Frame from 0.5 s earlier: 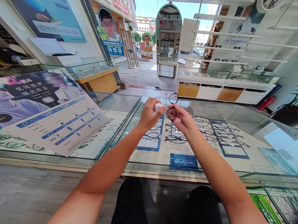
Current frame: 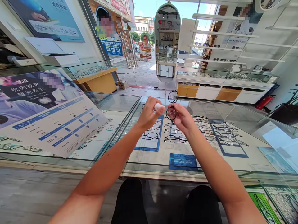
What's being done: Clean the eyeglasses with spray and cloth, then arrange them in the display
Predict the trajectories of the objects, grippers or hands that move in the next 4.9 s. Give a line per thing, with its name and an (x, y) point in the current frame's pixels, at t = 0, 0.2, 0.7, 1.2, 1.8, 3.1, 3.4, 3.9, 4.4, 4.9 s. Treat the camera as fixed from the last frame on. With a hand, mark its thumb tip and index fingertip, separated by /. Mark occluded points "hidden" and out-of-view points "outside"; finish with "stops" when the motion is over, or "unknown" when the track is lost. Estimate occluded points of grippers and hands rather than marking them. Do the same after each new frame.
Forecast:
small white spray bottle: (159, 108) (149, 107) (134, 106) stops
beige cleaning cloth: hidden hidden hidden hidden (159, 106) (157, 120) (160, 122) (161, 122) (165, 124) (166, 124)

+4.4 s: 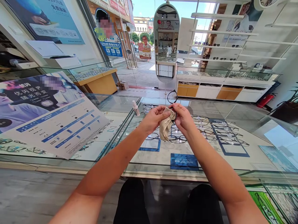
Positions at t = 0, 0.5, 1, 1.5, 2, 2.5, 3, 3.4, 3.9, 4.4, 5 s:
black round-framed eyeglasses: (172, 105) (173, 106) (170, 106) (165, 104) (171, 105) (173, 105) (171, 105) (173, 104) (172, 105) (173, 104) (164, 113)
beige cleaning cloth: (166, 124) (167, 124) (167, 124) (165, 125) (165, 123) (167, 122) (165, 123) (167, 120) (167, 121) (168, 121) (157, 115)
left hand: (172, 112)/(169, 110) (175, 116)/(173, 118) (177, 117)/(172, 115) (169, 107)/(167, 112) (176, 115)/(172, 112) (172, 111)/(172, 115) (171, 108)/(172, 113) (172, 111)/(173, 112) (176, 117)/(172, 112) (166, 105)/(169, 109) (154, 94)/(158, 102)
right hand: (173, 104)/(172, 108) (173, 104)/(172, 107) (171, 105)/(171, 110) (167, 107)/(165, 106) (171, 105)/(170, 110) (173, 104)/(174, 108) (169, 106)/(171, 112) (173, 104)/(174, 107) (171, 105)/(173, 109) (174, 103)/(174, 107) (163, 113)/(165, 115)

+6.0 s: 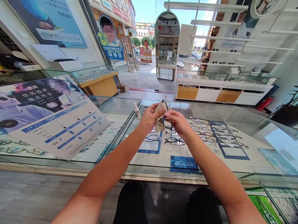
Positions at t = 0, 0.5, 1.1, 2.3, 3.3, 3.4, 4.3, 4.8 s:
black round-framed eyeglasses: (166, 115) (165, 116) (165, 118) (165, 116) (170, 108) (168, 110) (168, 111) (178, 105)
beige cleaning cloth: (160, 117) (158, 117) (158, 118) (159, 118) (161, 119) (161, 119) (164, 121) (167, 116)
left hand: (166, 108)/(162, 105) (166, 109)/(163, 112) (166, 108)/(163, 112) (165, 107)/(163, 112) (162, 102)/(162, 107) (162, 102)/(162, 107) (165, 107)/(169, 112) (164, 106)/(166, 107)
right hand: (165, 113)/(167, 117) (163, 116)/(166, 119) (163, 116)/(165, 120) (164, 116)/(165, 119) (170, 109)/(172, 111) (169, 110)/(170, 112) (168, 110)/(169, 113) (178, 104)/(180, 107)

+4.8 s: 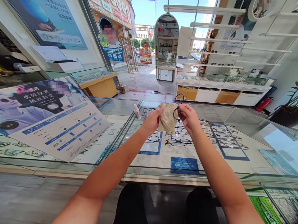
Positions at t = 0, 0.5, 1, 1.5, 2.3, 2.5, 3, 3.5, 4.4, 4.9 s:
black round-framed eyeglasses: (179, 106) (178, 107) (176, 108) (182, 105) (174, 110) (173, 109) (172, 110) (173, 110) (172, 110) (166, 117)
beige cleaning cloth: (168, 118) (166, 117) (166, 119) (170, 120) (168, 123) (168, 123) (170, 123) (170, 123) (169, 123) (162, 115)
left hand: (165, 107)/(167, 108) (164, 107)/(163, 108) (168, 112)/(167, 109) (171, 115)/(170, 114) (172, 116)/(170, 116) (174, 118)/(171, 112) (173, 116)/(174, 117) (172, 115)/(174, 115) (169, 111)/(172, 115) (160, 105)/(163, 111)
right hand: (179, 105)/(180, 109) (177, 106)/(179, 110) (174, 107)/(176, 111) (180, 104)/(182, 107) (172, 109)/(174, 113) (172, 109)/(174, 113) (171, 110)/(172, 113) (172, 110)/(172, 113) (170, 110)/(172, 114) (166, 117)/(168, 119)

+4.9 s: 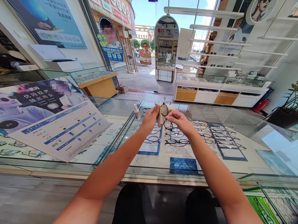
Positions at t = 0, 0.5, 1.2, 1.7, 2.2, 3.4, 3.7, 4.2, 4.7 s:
black round-framed eyeglasses: (166, 117) (166, 120) (164, 122) (174, 110) (173, 114) (182, 61) (181, 62) (185, 63) (186, 65)
beige cleaning cloth: (162, 115) (160, 120) (159, 119) (157, 111) (153, 113) (145, 74) (147, 73) (152, 75) (154, 75)
left hand: (160, 105)/(163, 111) (167, 112)/(163, 113) (164, 108)/(161, 114) (158, 103)/(156, 102) (166, 113)/(158, 114) (176, 72)/(152, 53) (175, 71)/(158, 55) (175, 72)/(164, 58) (178, 73)/(166, 59)
right hand: (165, 117)/(168, 119) (164, 120)/(164, 121) (162, 120)/(162, 122) (175, 109)/(175, 113) (174, 111)/(176, 116) (194, 81)/(209, 59) (194, 80)/(204, 60) (197, 77)/(206, 62) (198, 78)/(205, 66)

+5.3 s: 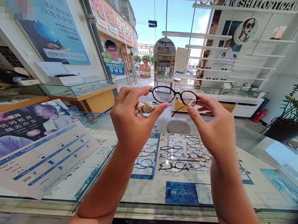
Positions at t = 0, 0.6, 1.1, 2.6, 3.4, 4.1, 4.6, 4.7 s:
black round-framed eyeglasses: (177, 96) (175, 92) (175, 93) (173, 92) (169, 89) (174, 92) stops
left hand: (170, 104)/(155, 90) (163, 100)/(156, 88) (165, 101)/(156, 89) (165, 99)/(151, 86) (163, 96)/(149, 82) (164, 101)/(147, 82) (165, 100)/(151, 83) (165, 100)/(151, 82)
right hand: (189, 108)/(194, 97) (189, 106)/(197, 92) (189, 108)/(198, 91) (188, 108)/(193, 91) (186, 110)/(193, 84) (202, 100)/(197, 90) (204, 97)/(197, 92) (203, 98)/(197, 91)

